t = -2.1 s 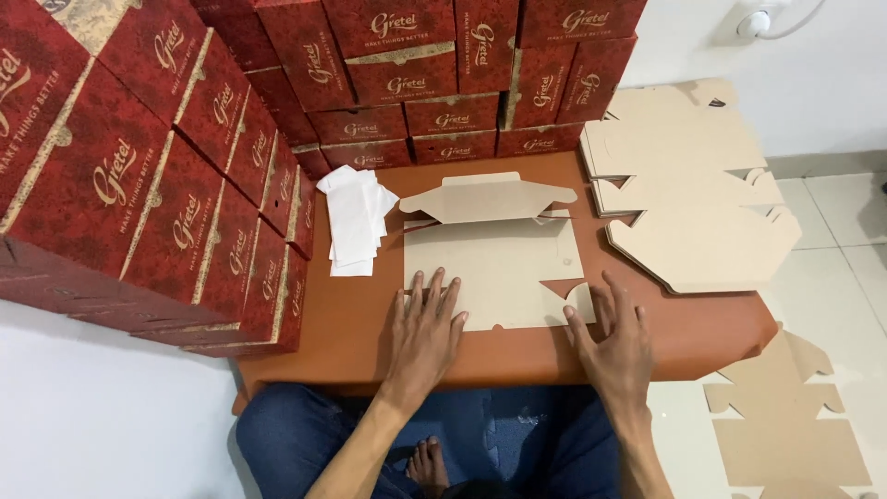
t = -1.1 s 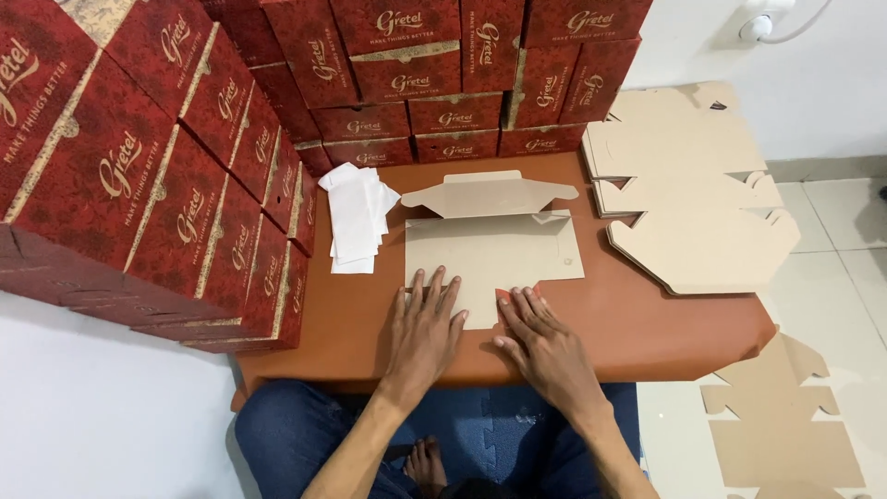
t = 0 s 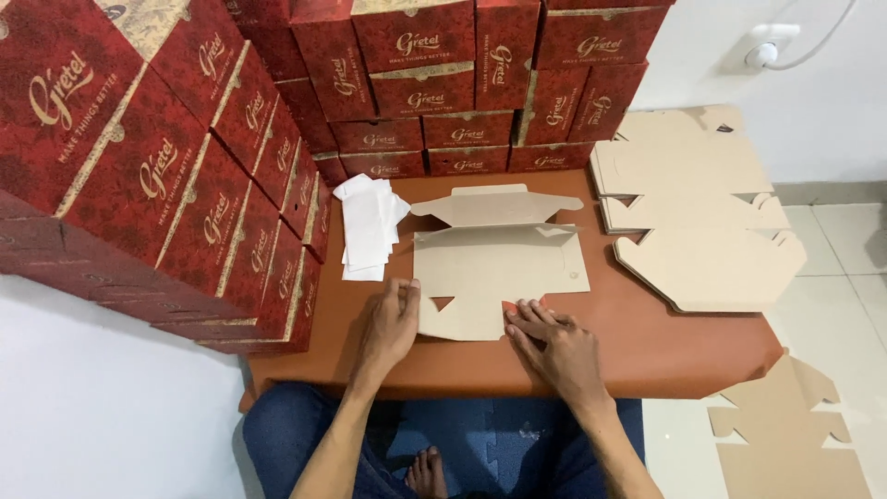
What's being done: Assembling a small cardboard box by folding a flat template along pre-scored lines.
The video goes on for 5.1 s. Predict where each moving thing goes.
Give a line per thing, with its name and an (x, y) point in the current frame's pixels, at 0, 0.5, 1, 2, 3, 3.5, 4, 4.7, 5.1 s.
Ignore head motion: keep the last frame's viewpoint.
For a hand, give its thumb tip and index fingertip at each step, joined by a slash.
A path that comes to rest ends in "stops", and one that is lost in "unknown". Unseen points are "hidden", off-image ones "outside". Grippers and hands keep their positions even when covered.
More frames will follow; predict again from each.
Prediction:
left hand: (410, 284)/(414, 295) (473, 321)/(474, 304) (494, 344)/(477, 317) (504, 368)/(499, 310) (484, 342)/(486, 319) (475, 305)/(488, 288) (498, 334)/(487, 275) (500, 327)/(489, 281) (482, 305)/(483, 288)
right hand: (511, 328)/(509, 318) (514, 326)/(511, 319) (512, 328)/(510, 321) (534, 340)/(541, 289) (523, 331)/(531, 316) (518, 287)/(519, 261) (506, 286)/(508, 251) (499, 294)/(505, 255) (517, 304)/(525, 289)

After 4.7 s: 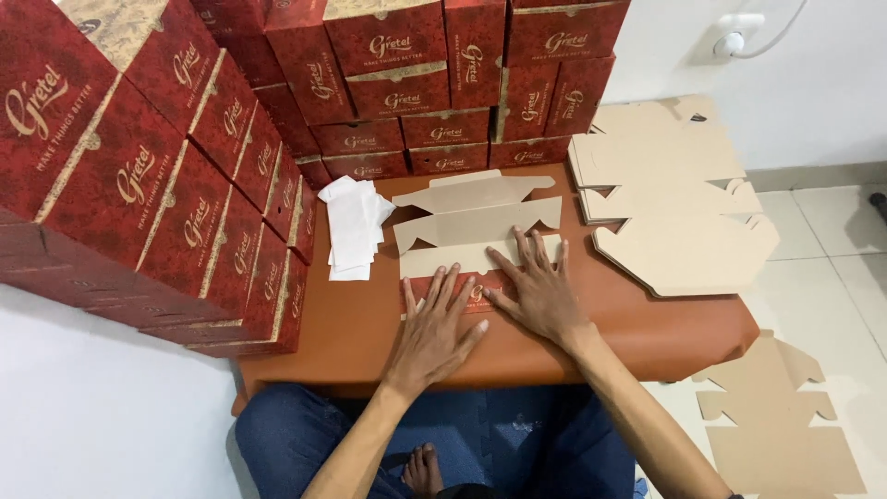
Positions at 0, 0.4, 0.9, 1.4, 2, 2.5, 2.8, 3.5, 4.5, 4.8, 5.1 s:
red and tan cardboard box: (480, 249) (481, 251) (483, 269) stops
left hand: (485, 325)/(474, 280) (466, 304)/(466, 288) (474, 339)/(468, 304) (473, 338)/(468, 304) (474, 338)/(470, 304) (465, 332)/(464, 304) (419, 281)/(430, 258) (401, 255)/(403, 239) (468, 303)/(467, 285) (466, 305)/(469, 286) (472, 313)/(467, 284)
right hand: (484, 293)/(490, 254) (501, 302)/(509, 287) (533, 298)/(527, 271) (542, 248)/(544, 228) (529, 243)/(544, 209) (474, 303)/(483, 266) (477, 297)/(480, 265) (477, 301)/(481, 267) (500, 294)/(491, 261) stops

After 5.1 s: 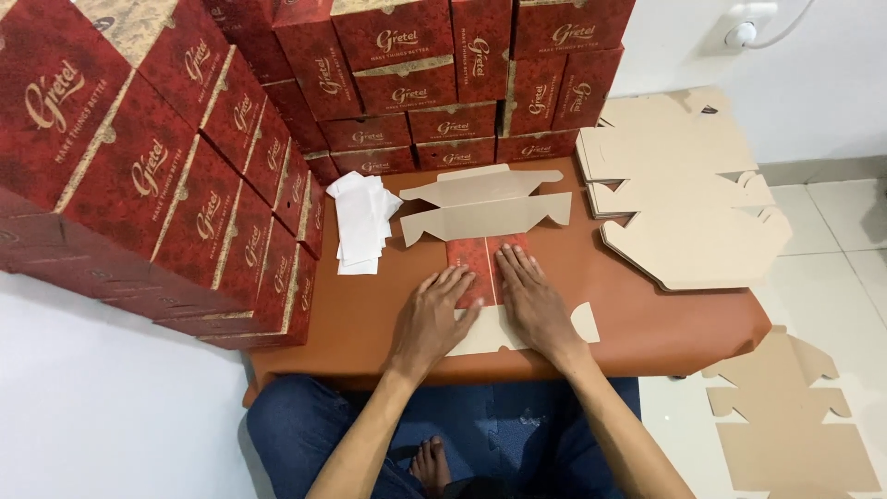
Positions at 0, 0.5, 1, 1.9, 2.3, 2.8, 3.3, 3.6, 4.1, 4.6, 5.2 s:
red and tan cardboard box: (486, 259) (487, 259) (492, 260) (500, 259) (519, 242) (506, 244) (508, 236) stops
left hand: (479, 302)/(474, 274) (484, 307)/(473, 273) (451, 302)/(452, 272) (432, 256)/(432, 236) (458, 218)/(457, 188) (399, 322)/(427, 294) (445, 299)/(449, 295) (464, 272)/(471, 263) (477, 272)/(484, 267) (477, 275)/(483, 260) (485, 279)/(486, 264)
right hand: (505, 285)/(498, 253) (504, 285)/(493, 254) (559, 181)/(565, 170) (621, 253)/(613, 246) (622, 296)/(621, 275) (518, 284)/(503, 256) (512, 270)/(507, 263) (505, 272)/(503, 268) (508, 275)/(502, 269) (500, 274)/(496, 268) (503, 281)/(492, 255)

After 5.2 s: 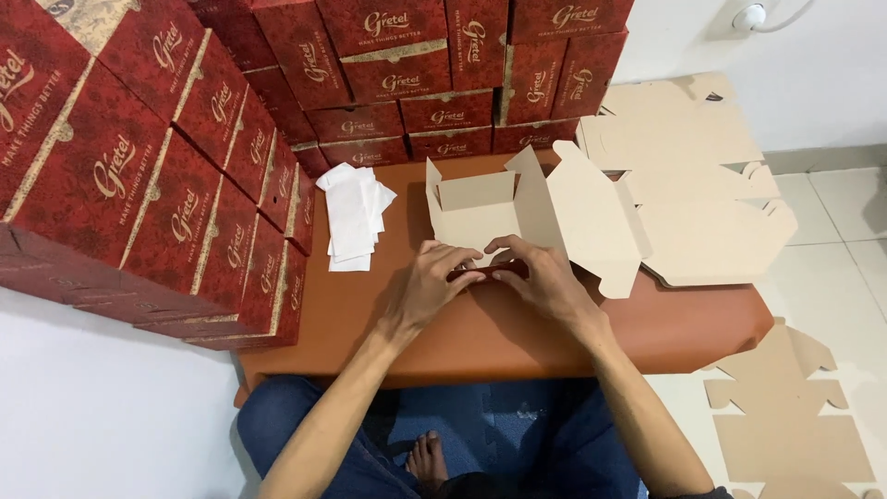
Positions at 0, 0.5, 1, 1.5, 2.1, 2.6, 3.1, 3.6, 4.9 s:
red and tan cardboard box: (500, 225) (505, 226) (502, 224) (497, 225) (502, 228) (501, 227) (498, 228) (495, 228) (483, 233)
left hand: (480, 274)/(481, 259) (478, 275)/(480, 266) (477, 278)/(481, 258) (475, 276)/(480, 249) (476, 274)/(479, 246) (476, 278)/(479, 246) (474, 276)/(479, 244) (474, 276)/(479, 242) (449, 270)/(450, 238)
right hand: (499, 277)/(488, 250) (601, 287)/(558, 271) (540, 269)/(540, 262) (538, 273)/(536, 266) (539, 272)/(536, 262) (520, 266)/(516, 255) (509, 274)/(508, 266) (503, 279)/(506, 268) (478, 302)/(482, 286)

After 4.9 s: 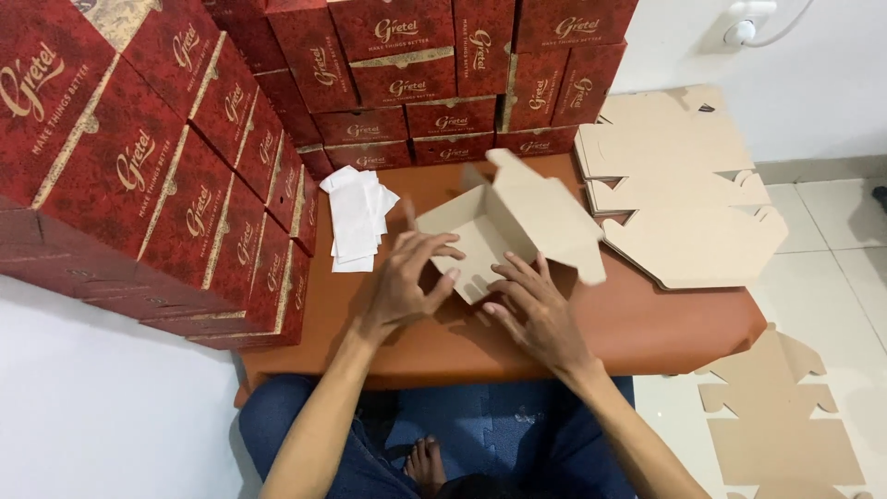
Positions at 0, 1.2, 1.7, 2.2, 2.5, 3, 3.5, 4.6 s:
left hand: (457, 271)/(459, 240) (445, 269)/(445, 266) (461, 271)/(466, 270) (489, 286)/(494, 276) (492, 280)/(505, 256) (488, 271)/(500, 240) (461, 263)/(492, 252) (469, 256)/(471, 252)
right hand: (486, 304)/(490, 288) (551, 210)/(550, 189) (556, 214)/(536, 187) (544, 301)/(545, 293) (535, 264)/(545, 262) (522, 258)/(530, 258) (524, 270)/(528, 261) (508, 266)/(514, 250)

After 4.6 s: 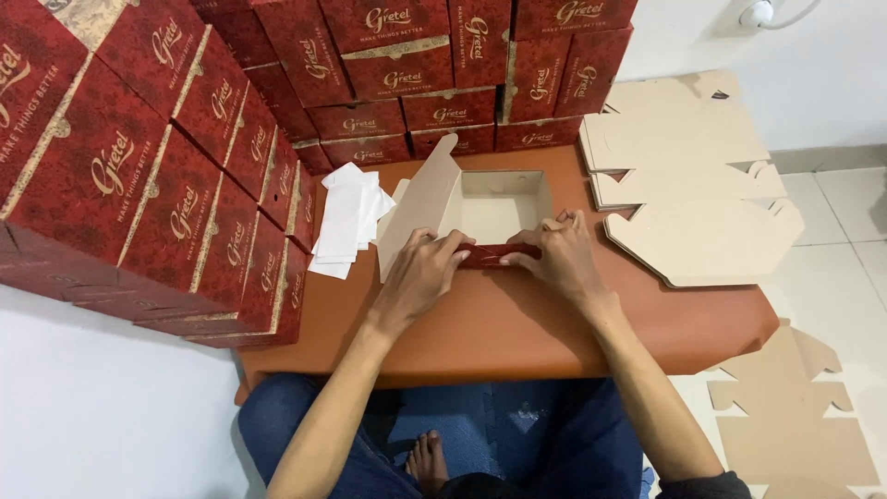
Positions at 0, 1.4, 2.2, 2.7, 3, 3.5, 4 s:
red and tan cardboard box: (486, 219) (486, 218) (492, 218) (496, 237) (499, 248) stops
left hand: (464, 253)/(466, 249) (473, 257)/(478, 244) (482, 260)/(490, 252) (450, 266)/(476, 270) (436, 258)/(457, 266) (418, 241)/(450, 233) (403, 205)/(406, 186)
right hand: (505, 262)/(511, 246) (501, 263)/(514, 253) (514, 238)/(509, 226) (553, 216)/(553, 209) (550, 224)/(549, 241) (554, 219)/(550, 230) (564, 206)/(570, 177)

